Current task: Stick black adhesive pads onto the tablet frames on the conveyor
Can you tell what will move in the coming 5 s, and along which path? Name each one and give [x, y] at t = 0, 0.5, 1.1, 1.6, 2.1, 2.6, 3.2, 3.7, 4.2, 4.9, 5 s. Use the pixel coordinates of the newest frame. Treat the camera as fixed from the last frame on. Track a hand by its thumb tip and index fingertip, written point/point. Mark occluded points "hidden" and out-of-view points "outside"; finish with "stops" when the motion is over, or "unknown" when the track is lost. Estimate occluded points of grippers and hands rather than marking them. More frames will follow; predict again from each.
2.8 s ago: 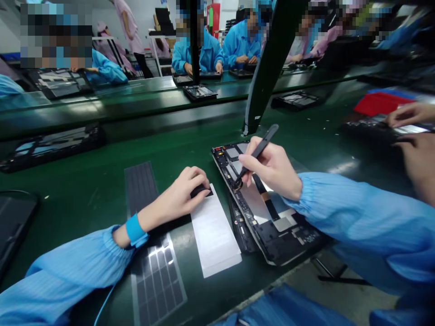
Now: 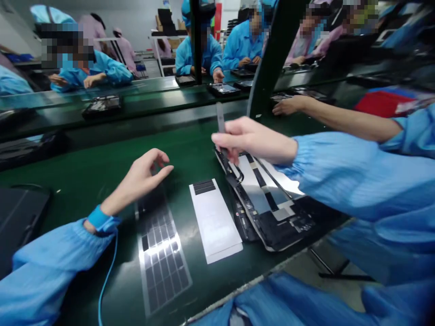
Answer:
black tweezers: [222, 134] [235, 151] [237, 149] [238, 147] [237, 149] [293, 151] [272, 136] [231, 157] [229, 174] stops
black tablet frame: [268, 192] [268, 192] [268, 192] [268, 192] [268, 192] [277, 191] [194, 155] [137, 131] [124, 135] stops
left hand: [174, 171]/[168, 168] [222, 198]/[219, 197] [221, 203]/[226, 205] [220, 199]/[228, 204] [231, 210]/[240, 195] [240, 172]/[226, 191] unknown
right hand: [203, 140]/[217, 149] [226, 153]/[234, 161] [228, 152]/[235, 158] [229, 151]/[234, 155] [229, 150]/[235, 156] [280, 143]/[292, 155] [262, 124]/[270, 135] [216, 173]/[225, 167] [217, 186]/[222, 182] stops

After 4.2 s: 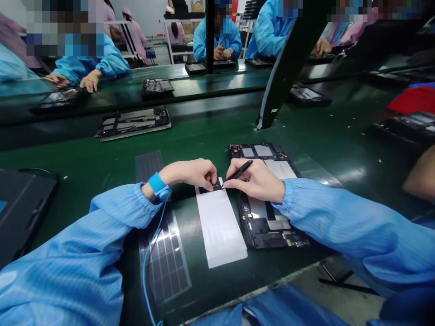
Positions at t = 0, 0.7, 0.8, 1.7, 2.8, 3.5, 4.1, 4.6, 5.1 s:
black tweezers: [238, 173] [236, 170] [237, 171] [240, 170] [237, 174] [246, 162] [250, 162] [259, 160] [260, 163]
left hand: [213, 190]/[212, 188] [212, 190]/[212, 187] [212, 190]/[212, 186] [212, 190]/[210, 185] [212, 192]/[210, 185] [223, 184]/[220, 189] [226, 187]/[220, 191] [226, 177]/[230, 172] [221, 191]/[229, 186]
right hand: [223, 185]/[229, 181] [222, 183]/[230, 180] [222, 183]/[230, 181] [223, 181]/[232, 182] [223, 187]/[231, 184] [226, 175]/[239, 172] [227, 174]/[242, 173] [244, 162]/[256, 172] [243, 165]/[254, 175]

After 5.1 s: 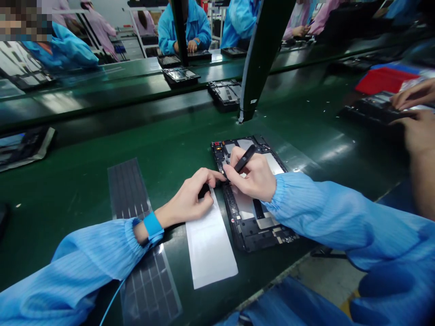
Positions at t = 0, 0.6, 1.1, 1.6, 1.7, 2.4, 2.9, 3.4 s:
black tweezers: [241, 162] [256, 167] [157, 189] [140, 179] [139, 179] [234, 157] [232, 151] [232, 150]
left hand: [206, 196]/[213, 190] [213, 197]/[219, 202] [139, 199]/[141, 192] [135, 204]/[139, 197] [136, 204]/[139, 197] [203, 185]/[202, 181] [212, 200]/[212, 200] [209, 204]/[214, 209]
right hand: [225, 166]/[237, 175] [233, 168]/[245, 177] [144, 202]/[153, 200] [127, 190]/[136, 192] [127, 190]/[137, 191] [221, 160]/[230, 166] [221, 155]/[228, 159] [220, 155]/[228, 158]

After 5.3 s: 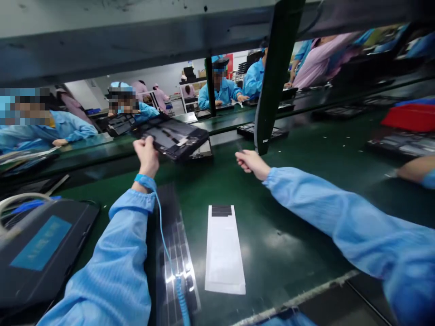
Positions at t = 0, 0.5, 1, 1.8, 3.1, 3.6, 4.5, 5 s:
black tweezers: [242, 160] [211, 150] [220, 162] [251, 198] [266, 191] [273, 187] [204, 201] [202, 211]
black tablet frame: [200, 150] [191, 149] [217, 168] [268, 201] stops
clear sheet of black adhesive pads: [173, 252] [173, 252] [173, 252] [173, 252] [173, 252] [173, 248] [203, 232] [203, 234]
right hand: [236, 155]/[239, 160] [204, 155]/[209, 158] [240, 158]/[249, 161] [237, 211]/[239, 209] [251, 195]/[262, 201] [254, 191]/[261, 194] [193, 213]/[198, 213] [192, 223]/[198, 225]

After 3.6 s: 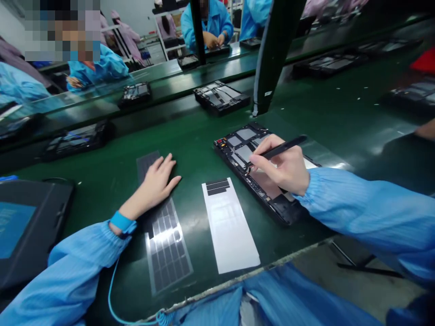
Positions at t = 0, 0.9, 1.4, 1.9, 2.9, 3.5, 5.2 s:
black tweezers: [275, 151] [191, 172] [189, 183] [224, 123] [235, 140] [237, 138] [231, 123]
black tablet frame: [266, 172] [266, 172] [266, 172] [266, 172] [266, 172] [266, 172] [200, 113]
black tablet frame: [221, 97] [221, 97] [221, 97] [221, 97] [221, 97] [221, 97] [147, 116]
clear sheet of black adhesive pads: [162, 222] [192, 204] stops
left hand: [180, 173]/[178, 159] [185, 187]/[187, 181] [183, 197]/[188, 177] unknown
right hand: [250, 158]/[258, 161] [179, 187]/[185, 186] [177, 198]/[185, 198] [204, 143]/[212, 146] [228, 146]/[237, 153] [229, 142]/[235, 148] [221, 135]/[226, 119]

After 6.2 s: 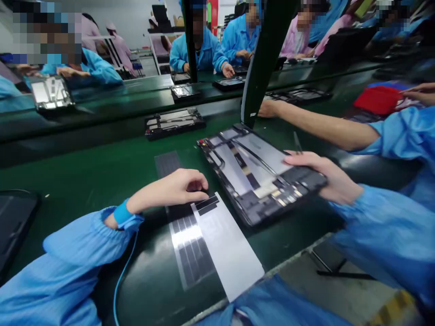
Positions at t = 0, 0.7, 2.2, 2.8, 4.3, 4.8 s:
black tweezers: [298, 148] [232, 182] [262, 188] [225, 158] [174, 174] [236, 134]
black tablet frame: [257, 172] [261, 194] stops
left hand: [210, 193]/[206, 191] [214, 208]/[213, 200] [219, 198]/[232, 194] [192, 177]/[191, 174] unknown
right hand: [283, 158]/[279, 164] [221, 197]/[223, 194] [242, 187]/[251, 195] [206, 173]/[214, 171] [165, 185]/[168, 188] [214, 144]/[225, 149]

